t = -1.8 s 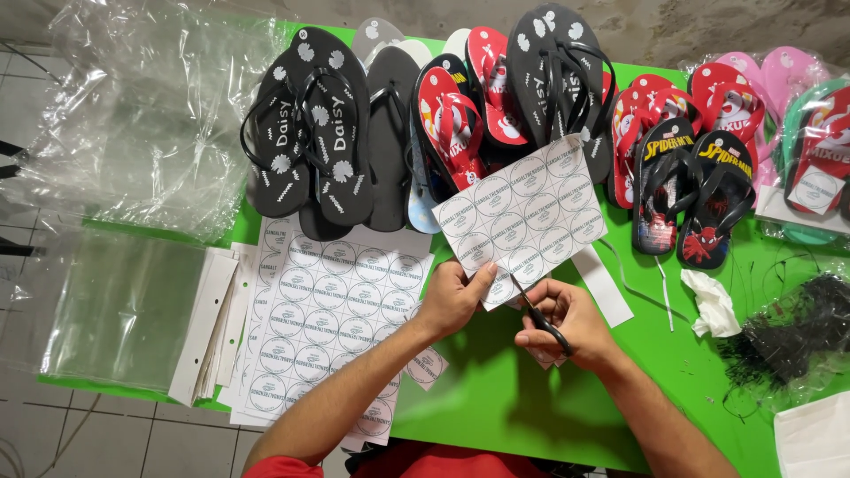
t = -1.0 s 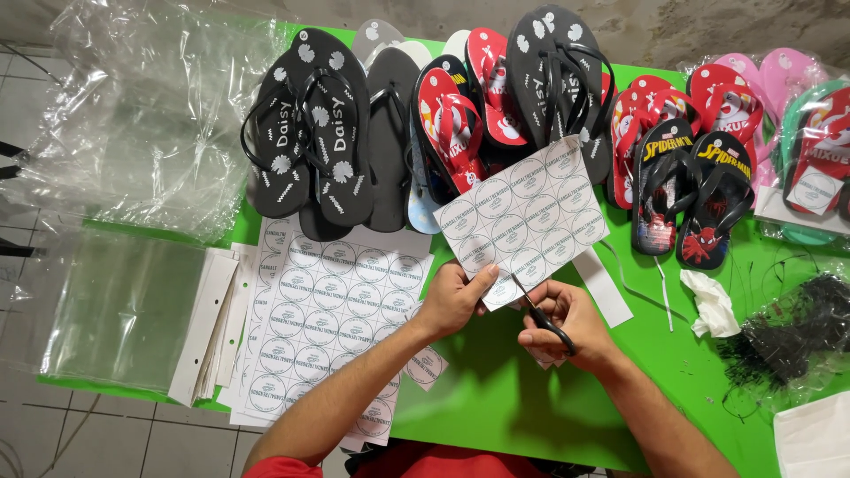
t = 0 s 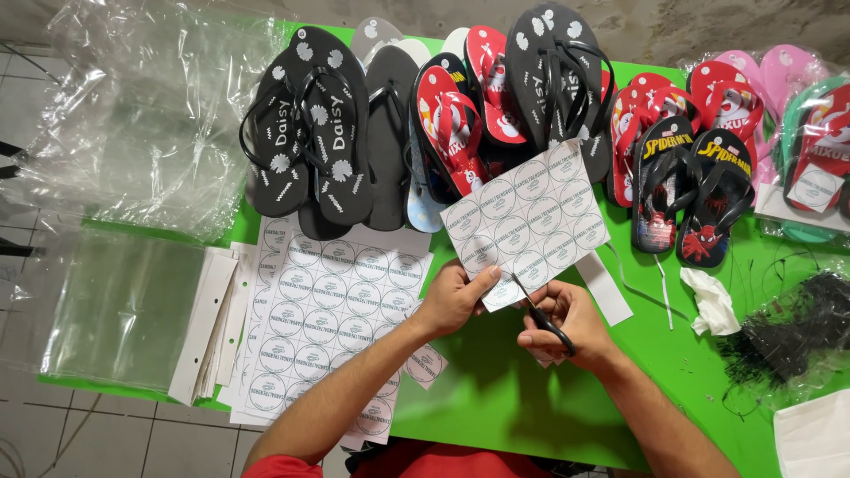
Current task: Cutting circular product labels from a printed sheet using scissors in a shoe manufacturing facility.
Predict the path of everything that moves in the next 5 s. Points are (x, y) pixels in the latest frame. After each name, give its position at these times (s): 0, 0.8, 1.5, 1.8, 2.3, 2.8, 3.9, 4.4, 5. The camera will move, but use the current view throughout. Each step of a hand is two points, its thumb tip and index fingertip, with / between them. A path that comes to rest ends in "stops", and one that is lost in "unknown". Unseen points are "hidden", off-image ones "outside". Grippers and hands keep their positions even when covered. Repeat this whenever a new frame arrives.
printed sheet of circular labels: (526, 223) (530, 223) (534, 228) (534, 228) (534, 228) (538, 230) stops
right hand: (518, 346)/(525, 311) (514, 349)/(526, 301) (512, 348)/(524, 325) (513, 347)/(525, 316) (515, 347)/(524, 311) (511, 349)/(530, 344) stops

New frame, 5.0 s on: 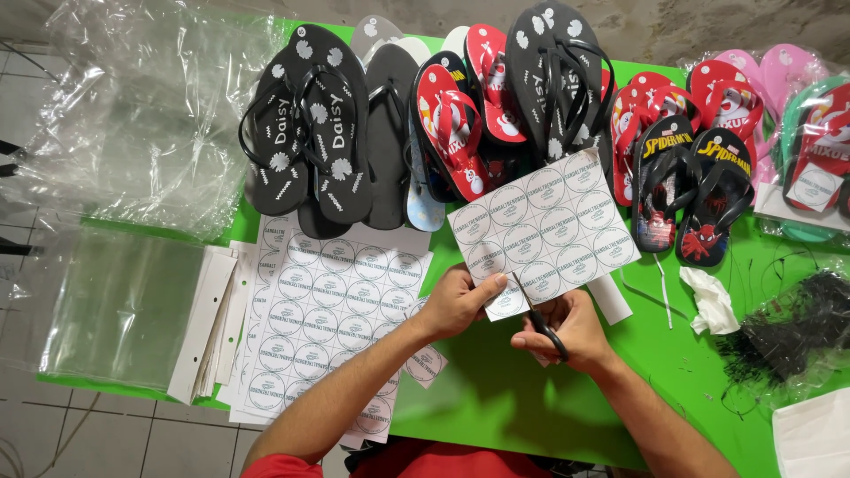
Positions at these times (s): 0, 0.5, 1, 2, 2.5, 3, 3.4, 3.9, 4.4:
printed sheet of circular labels: (543, 232) (542, 232) (540, 234) (515, 195) (507, 217) (500, 217) (494, 209) (478, 212) (486, 215)
black-handled scissors: (535, 317) (534, 318) (535, 319) (572, 289) (573, 299) (559, 303) (554, 301) (535, 317) (530, 314)
left hand: (501, 280)/(496, 303) (502, 280)/(495, 306) (501, 275)/(497, 295) (485, 256)/(498, 273) (506, 275)/(509, 282) (499, 268)/(497, 282) (491, 268)/(487, 277) (496, 268)/(490, 270) (493, 276)/(487, 277)
right hand: (508, 343)/(528, 342) (509, 341)/(528, 342) (507, 349)/(524, 341) (538, 298)/(559, 261) (536, 310)/(556, 254) (521, 317)/(539, 258) (520, 315)/(531, 262) (508, 345)/(511, 304) (503, 336)/(504, 301)

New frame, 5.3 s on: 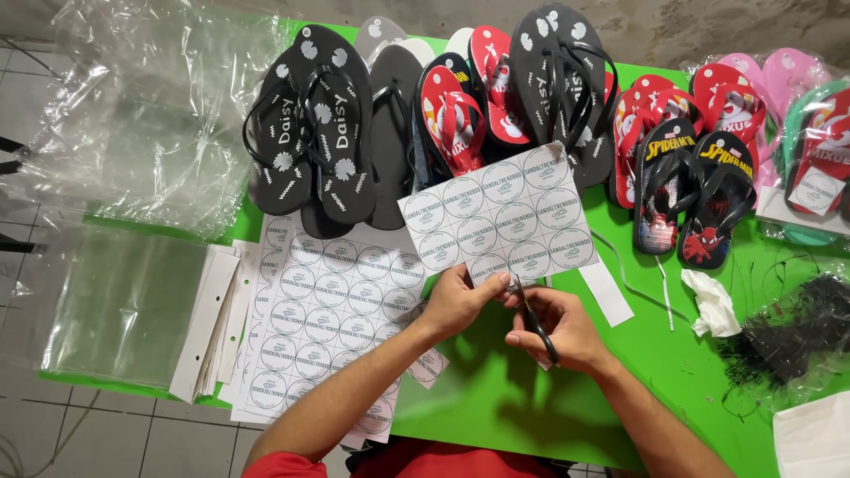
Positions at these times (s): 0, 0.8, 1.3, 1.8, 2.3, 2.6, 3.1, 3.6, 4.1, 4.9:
left hand: (493, 282)/(489, 288) (508, 284)/(505, 284) (505, 287)/(499, 286) (501, 290)/(496, 290) (514, 285)/(507, 281) (515, 283)/(509, 278) (517, 285)/(510, 274) (518, 290)/(512, 281) stops
right hand: (506, 342)/(507, 306) (504, 344)/(506, 311) (506, 347)/(508, 312) (506, 344)/(509, 311) (508, 343)/(521, 290) (509, 346)/(520, 282) (509, 350)/(516, 278) (509, 348)/(516, 289) stops

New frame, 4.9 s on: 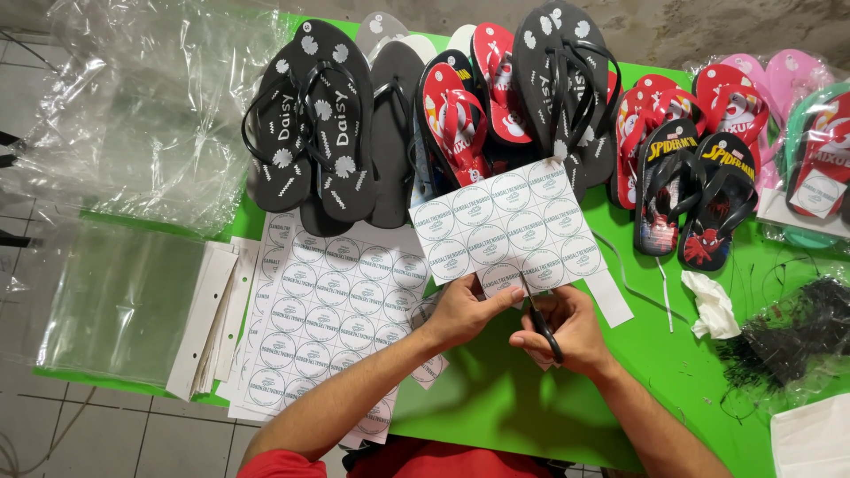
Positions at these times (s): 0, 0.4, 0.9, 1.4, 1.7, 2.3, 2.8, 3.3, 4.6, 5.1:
left hand: (523, 291)/(519, 282) (523, 292)/(519, 283) (529, 294)/(524, 286) (529, 293)/(524, 284) (530, 294)/(527, 285) (531, 295)/(526, 287) (532, 295)/(530, 290) (532, 292)/(532, 287) (532, 297)/(536, 295) (536, 304)/(541, 305)
right hand: (505, 345)/(512, 287) (507, 346)/(514, 289) (512, 341)/(519, 300) (512, 341)/(519, 306) (506, 341)/(520, 323) (504, 339)/(523, 330) (505, 343)/(524, 337) stops

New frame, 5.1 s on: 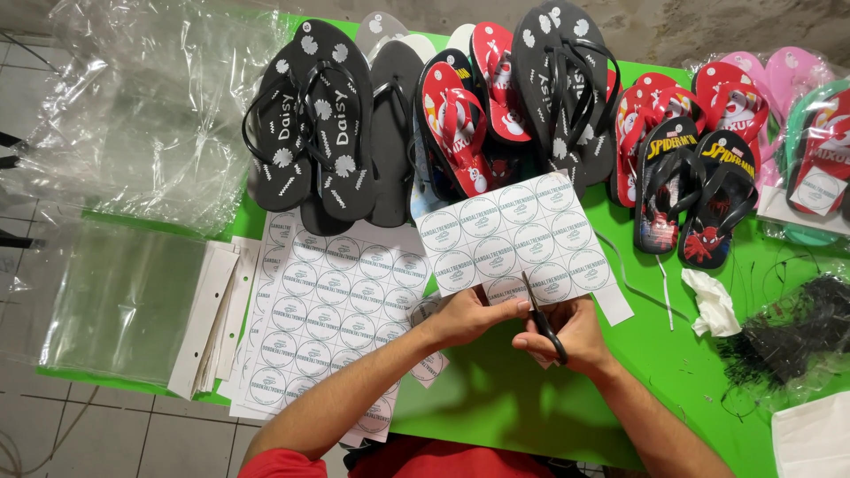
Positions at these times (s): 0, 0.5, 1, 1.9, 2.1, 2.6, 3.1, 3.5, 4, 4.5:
printed sheet of circular labels: (515, 242) (515, 242) (523, 244) (522, 295) (525, 295) (519, 264) (505, 235) (499, 226) (509, 237) (510, 237)
black-handled scissors: (539, 317) (538, 316) (549, 329) (600, 344) (597, 343) (587, 335) (559, 319) (558, 317) (562, 324) (564, 324)
left hand: (535, 302)/(540, 303) (534, 298)/(538, 300) (508, 288)/(512, 281) (451, 285)/(494, 273) (466, 269)/(500, 273) (495, 282)/(498, 267) (495, 256)/(493, 244) (484, 259)/(484, 253) (497, 267)/(499, 258) (500, 266)/(501, 266)
right hand: (506, 343)/(526, 335) (503, 340)/(524, 334) (494, 347)/(524, 344) (591, 383)/(555, 339) (586, 383)/(559, 343) (568, 368)/(556, 321) (531, 346)/(537, 298) (528, 343)/(535, 300) (533, 334)/(544, 298) (532, 334)/(544, 299)

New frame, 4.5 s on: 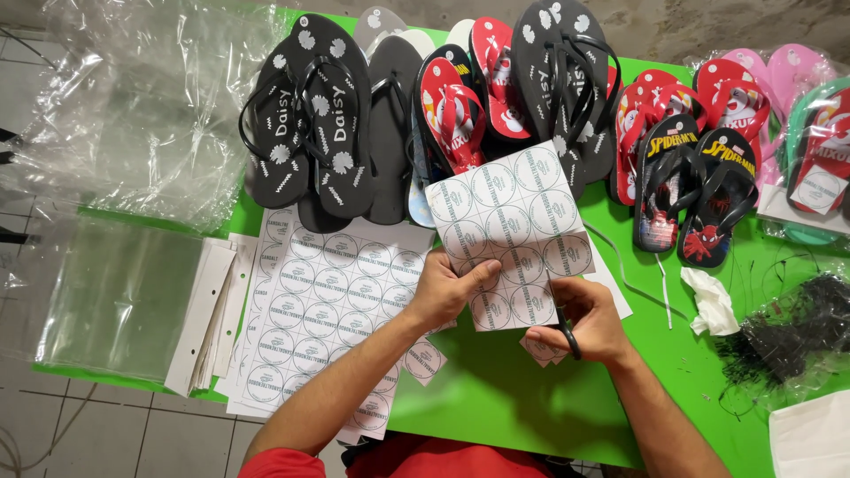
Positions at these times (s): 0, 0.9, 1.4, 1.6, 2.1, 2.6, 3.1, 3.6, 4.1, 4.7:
right hand: (532, 332)/(543, 297) (523, 330)/(533, 294) (516, 331)/(529, 286) (523, 335)/(534, 286) (524, 336)/(537, 303) (520, 351)/(530, 305) (526, 351)/(531, 298) (523, 347)/(529, 298) (523, 346)/(529, 299) (526, 370)/(529, 309)

